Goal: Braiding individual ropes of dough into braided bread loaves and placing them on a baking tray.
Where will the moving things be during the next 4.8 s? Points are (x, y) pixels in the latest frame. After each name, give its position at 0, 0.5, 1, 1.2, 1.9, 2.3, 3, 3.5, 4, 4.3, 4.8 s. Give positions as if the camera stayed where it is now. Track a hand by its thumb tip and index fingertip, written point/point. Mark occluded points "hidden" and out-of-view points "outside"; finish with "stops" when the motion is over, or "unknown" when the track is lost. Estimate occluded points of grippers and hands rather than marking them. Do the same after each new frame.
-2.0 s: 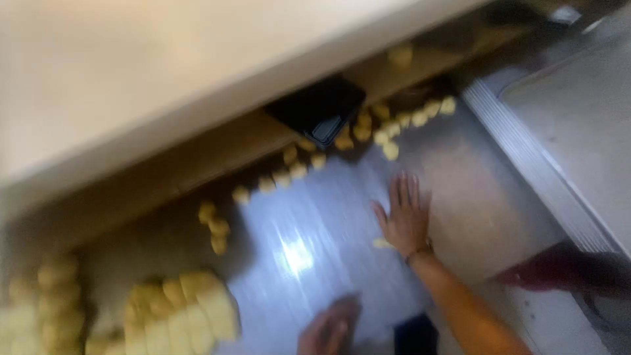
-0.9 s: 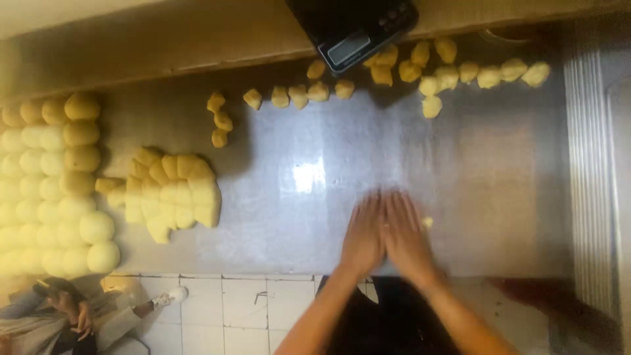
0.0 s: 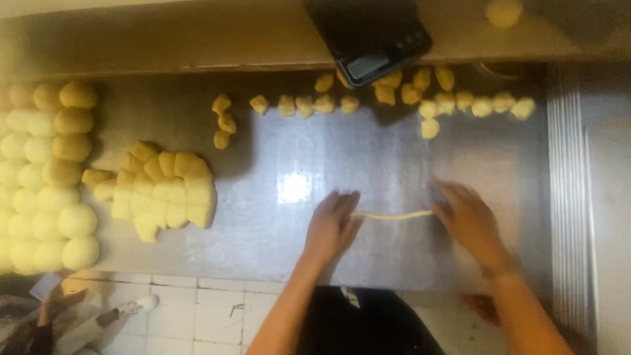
yellow dough piece: (392, 217) (239, 252) (225, 237) stops
yellow dough piece: (287, 106) (287, 106) (283, 109) (283, 144) (409, 261) (413, 201) (410, 254) (393, 205) (388, 190) (376, 199) (256, 247)
left hand: (359, 212)/(357, 191) (219, 290)/(201, 278) (206, 292)/(183, 284) (213, 273)/(185, 264) (308, 265)/(288, 247) (392, 203)/(398, 178) (406, 273)/(397, 239) (378, 171)/(368, 149) (375, 163)/(365, 141) (340, 219)/(338, 195) (292, 283)/(287, 281)
right hand: (430, 202)/(430, 184) (267, 208)/(265, 200) (280, 117)/(294, 113) (290, 146)/(293, 118) (374, 257)/(392, 220) (420, 188)/(430, 152) (408, 279)/(417, 245) (384, 180)/(383, 154) (382, 169)/(380, 147) (414, 187)/(415, 179) (251, 209)/(242, 205)

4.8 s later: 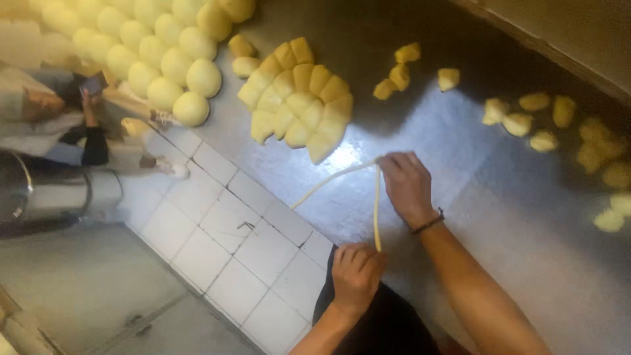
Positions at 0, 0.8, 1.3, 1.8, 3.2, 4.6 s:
yellow dough piece: (449, 79) (433, 87) (509, 261) (517, 234) (499, 260) (347, 203)
yellow dough piece: (384, 90) (384, 90) (384, 90) (384, 90) (384, 90) (439, 165)
left hand: (383, 259)/(382, 255) (368, 284)/(369, 266) (364, 288)/(372, 268) (468, 257)/(489, 234) (455, 243)/(474, 225) (400, 70)/(380, 39)
right hand: (385, 167)/(381, 158) (442, 93)/(454, 74) (487, 242)/(531, 227) (530, 201)/(561, 185) (540, 288)/(547, 278) (459, 160)/(462, 147)

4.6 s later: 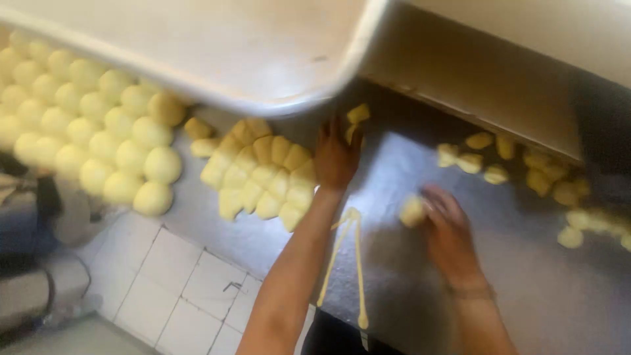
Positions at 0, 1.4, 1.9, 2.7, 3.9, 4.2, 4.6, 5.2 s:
yellow dough piece: (412, 210) (546, 322) outside (492, 310) (410, 240) stops
yellow dough piece: (359, 113) (359, 113) (359, 113) (359, 113) outside (542, 342) (550, 334) (535, 353)
yellow dough piece: (351, 133) (444, 260) (444, 260) (444, 260) (446, 334) (452, 344) stops
left hand: (357, 131)/(333, 106) (510, 307)/(529, 298) outside (455, 346)/(470, 325) outside/(475, 343) (453, 346)/(450, 315) (530, 351)/(550, 324) (537, 354)/(538, 320)
right hand: (429, 206)/(429, 192) outside/(587, 335) outside (537, 312)/(538, 306) outside (533, 316)/(579, 300) (567, 284)/(615, 271) outside/(557, 329)

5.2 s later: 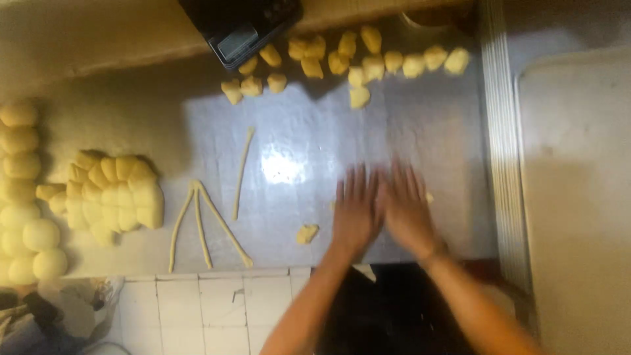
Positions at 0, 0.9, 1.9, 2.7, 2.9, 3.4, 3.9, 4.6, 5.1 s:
yellow dough piece: (383, 201) (293, 161) (277, 170) stops
yellow dough piece: (307, 234) hidden (334, 257) (379, 178) (383, 169) (380, 198) (388, 183) (247, 185) (254, 176)
left hand: (379, 201)/(367, 174) (299, 211)/(295, 204) (238, 267)/(221, 254) (348, 211)/(337, 186) (356, 177)/(366, 141) (369, 189)/(361, 163) (362, 177)/(354, 150) (251, 220)/(231, 206) (256, 244)/(240, 225)
right hand: (388, 199)/(388, 172) (304, 133)/(296, 128) (339, 266)/(325, 250) (355, 149)/(372, 118) (387, 144)/(392, 110) (375, 201)/(380, 176) (408, 176)/(407, 150) (249, 144)/(238, 140) (281, 93)/(287, 85)

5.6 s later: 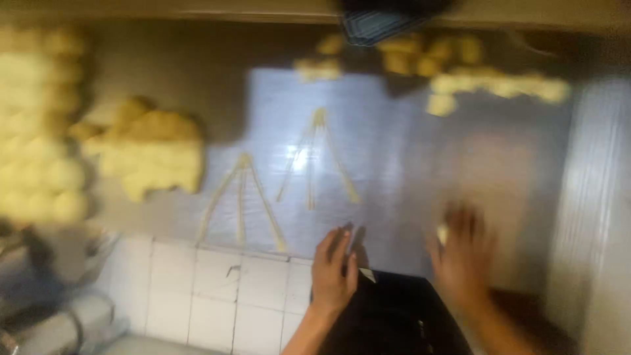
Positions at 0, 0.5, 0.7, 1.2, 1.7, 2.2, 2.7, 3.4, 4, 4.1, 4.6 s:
yellow dough piece: (445, 234) (456, 212) (467, 189) (448, 230) (447, 203) (417, 177) (379, 173) stops
yellow dough piece: (441, 105) (441, 105) (441, 105) (441, 105) (441, 105) (441, 105) (438, 108) (463, 231) (486, 186) (488, 184) (471, 232)
left hand: (352, 254)/(347, 232) (394, 236)/(395, 215) (436, 199)/(456, 166) (445, 207)/(445, 181) (453, 174)/(450, 145) (391, 217)/(392, 189) (358, 255)/(357, 235) (345, 236)/(334, 216) (448, 208)/(458, 176) (461, 188)/(486, 161) (473, 206)/(471, 174)
right hand: (430, 232)/(456, 202) (433, 175)/(460, 148) (477, 154)/(512, 115) (469, 207)/(471, 184) (456, 179)/(468, 152) (457, 172)/(458, 163) (436, 143)/(421, 119) (450, 228)/(475, 206) (499, 135)/(531, 108) (497, 176)/(523, 139) (477, 211)/(496, 187)

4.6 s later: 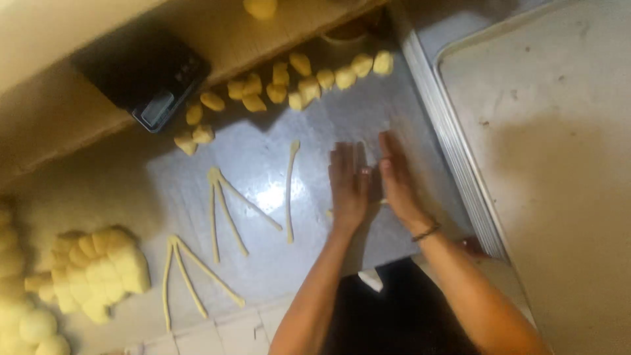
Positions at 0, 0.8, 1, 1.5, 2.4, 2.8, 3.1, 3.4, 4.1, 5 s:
yellow dough piece: (377, 203) (367, 188) (336, 172) (325, 181) stops
yellow dough piece: (253, 103) (253, 103) (253, 103) (253, 103) (388, 174) (397, 226) (396, 208) (392, 167) (371, 242) (371, 239)
left hand: (365, 181)/(350, 155) (320, 209)/(316, 187) (345, 226)/(336, 220) (365, 247)/(356, 226) (352, 253)/(344, 234) (341, 248)/(331, 228) (329, 235)/(318, 217) (350, 209)/(345, 185) (353, 241)/(337, 216) (341, 230)/(320, 207)
right hand: (373, 182)/(380, 153) (403, 161)/(398, 152) (335, 136)/(326, 133) (300, 143)/(291, 141) (384, 194)/(391, 160) (381, 230)/(392, 195) (364, 216)/(383, 176) (368, 135)/(381, 101) (379, 234)/(382, 203) (380, 222)/(383, 188)

